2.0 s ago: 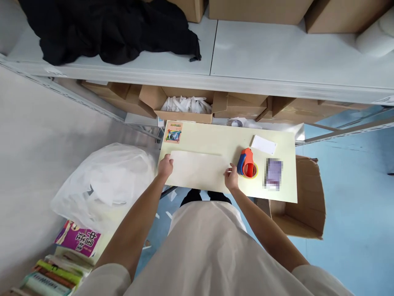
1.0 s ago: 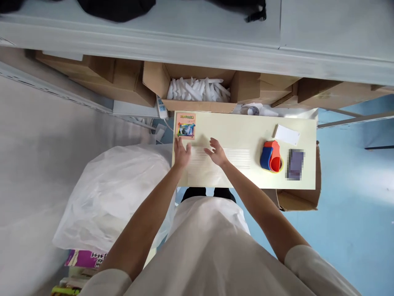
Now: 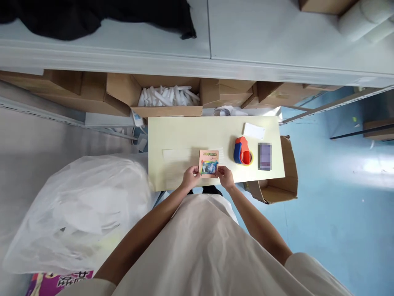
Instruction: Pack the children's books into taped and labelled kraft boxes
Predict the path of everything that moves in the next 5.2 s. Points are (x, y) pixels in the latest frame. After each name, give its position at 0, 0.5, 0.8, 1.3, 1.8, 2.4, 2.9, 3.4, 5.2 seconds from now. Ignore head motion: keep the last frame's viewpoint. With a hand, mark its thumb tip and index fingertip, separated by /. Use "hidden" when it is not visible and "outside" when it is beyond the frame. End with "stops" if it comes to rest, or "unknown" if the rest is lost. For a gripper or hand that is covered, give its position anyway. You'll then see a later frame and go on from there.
small peach children's book: (209, 163) (212, 165) (212, 164) (213, 165) (219, 162) (207, 159) (206, 158) (208, 161) (166, 138)
white foam wrapping sheet: (190, 166) (190, 166) (195, 167) (195, 166) (200, 163) (200, 161) (200, 158) (203, 159) (165, 135)
left hand: (199, 175)/(200, 170) (208, 177)/(208, 170) (208, 182)/(209, 173) (207, 183)/(210, 173) (218, 179)/(217, 168) (200, 161)/(206, 166) (202, 167)/(200, 163) (201, 166)/(200, 161) unknown
right hand: (216, 172)/(215, 170) (223, 173)/(221, 168) (220, 171)/(223, 162) (221, 168)/(222, 164) (225, 168)/(227, 168) (206, 168)/(203, 167) (204, 167)/(202, 166) (214, 165)/(213, 162) (171, 152)/(173, 142)

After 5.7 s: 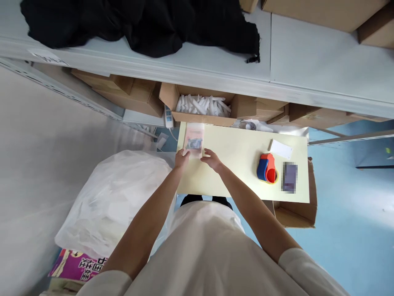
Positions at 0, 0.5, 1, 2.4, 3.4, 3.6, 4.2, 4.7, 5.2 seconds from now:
small kraft box with white labels: hidden hidden outside outside hidden hidden hidden outside (331, 281)
left hand: (189, 152)/(185, 149) (204, 185)/(200, 178) (193, 252)/(186, 241) unknown
right hand: (200, 160)/(203, 149) (227, 186)/(226, 180) (210, 215)/(208, 206) outside outside outside outside (294, 229)/(286, 219) (283, 191)/(278, 188)

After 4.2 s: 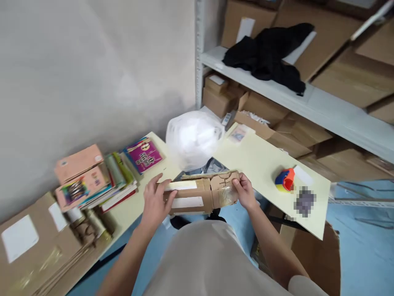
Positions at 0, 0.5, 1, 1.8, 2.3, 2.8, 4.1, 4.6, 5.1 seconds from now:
small kraft box with white labels: (202, 194) (296, 171) (291, 140) (286, 142) (279, 151) (276, 154) (271, 157) (268, 159) (265, 158)
left hand: (174, 192)/(172, 182) (255, 157)/(254, 158) (263, 146)/(262, 148) (265, 146)/(263, 134) (254, 146)/(251, 147) (256, 147)/(254, 148) (254, 156)/(253, 153) (250, 156)/(247, 151) (250, 154)/(248, 153)
right hand: (234, 179)/(235, 182) (301, 181)/(296, 181) (299, 158)/(295, 162) (295, 157)/(295, 155) (290, 155)/(301, 154) (286, 171)/(281, 164) (278, 173)/(275, 170) (280, 168)/(295, 161) (278, 170)/(279, 165)

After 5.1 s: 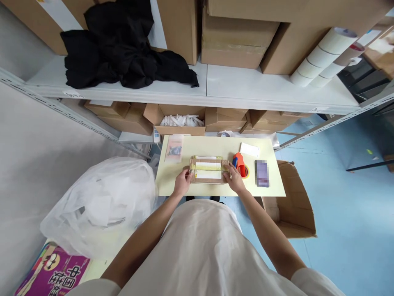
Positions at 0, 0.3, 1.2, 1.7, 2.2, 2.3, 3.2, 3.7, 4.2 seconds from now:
orange and blue tape dispenser: (239, 165) (239, 165) (241, 161) (239, 152) (218, 164) (217, 165) (222, 166) (217, 167) (217, 168)
left hand: (192, 173)/(191, 171) (192, 173)/(192, 170) (213, 182)/(208, 166) (212, 183)/(209, 166) (206, 170)/(206, 163) (205, 161)/(208, 161) (181, 170)/(180, 174) (184, 172)/(185, 177) unknown
right hand: (225, 173)/(224, 166) (225, 171)/(223, 162) (231, 172)/(234, 171) (247, 158)/(249, 165) (229, 156)/(238, 165) (228, 156)/(237, 165) (230, 160)/(241, 167) (225, 162)/(235, 170) (225, 162)/(235, 170)

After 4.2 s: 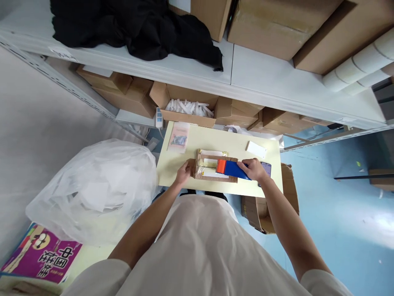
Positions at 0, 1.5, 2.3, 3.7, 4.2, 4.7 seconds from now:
orange and blue tape dispenser: (231, 169) (247, 171) (242, 171) (250, 167) stops
right hand: (237, 162)/(246, 171) (251, 165)/(255, 174) (245, 165)/(249, 169) (230, 181)/(235, 166) (244, 158)/(239, 159) unknown

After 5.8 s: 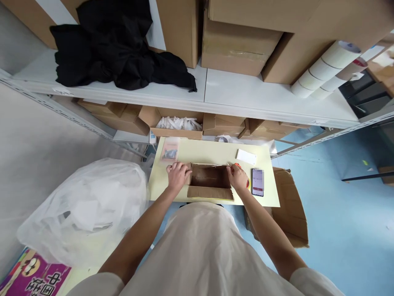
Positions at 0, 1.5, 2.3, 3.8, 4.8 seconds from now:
small peach children's book: (170, 151) (170, 152) (160, 149) (202, 173) hidden
white foam wrapping sheet: (170, 150) (170, 150) (160, 148) (203, 170) (203, 170)
small kraft box with white labels: (210, 179) (203, 170) (202, 170) (203, 173) (204, 168)
left hand: (191, 171)/(188, 169) (167, 159)/(161, 156) (154, 159)/(153, 153) (185, 180)/(176, 163) (186, 174)/(188, 166)
right hand: (227, 168)/(228, 171) (217, 186)/(222, 160) (217, 186)/(221, 160) (219, 186)/(230, 162) (222, 176)/(223, 171)

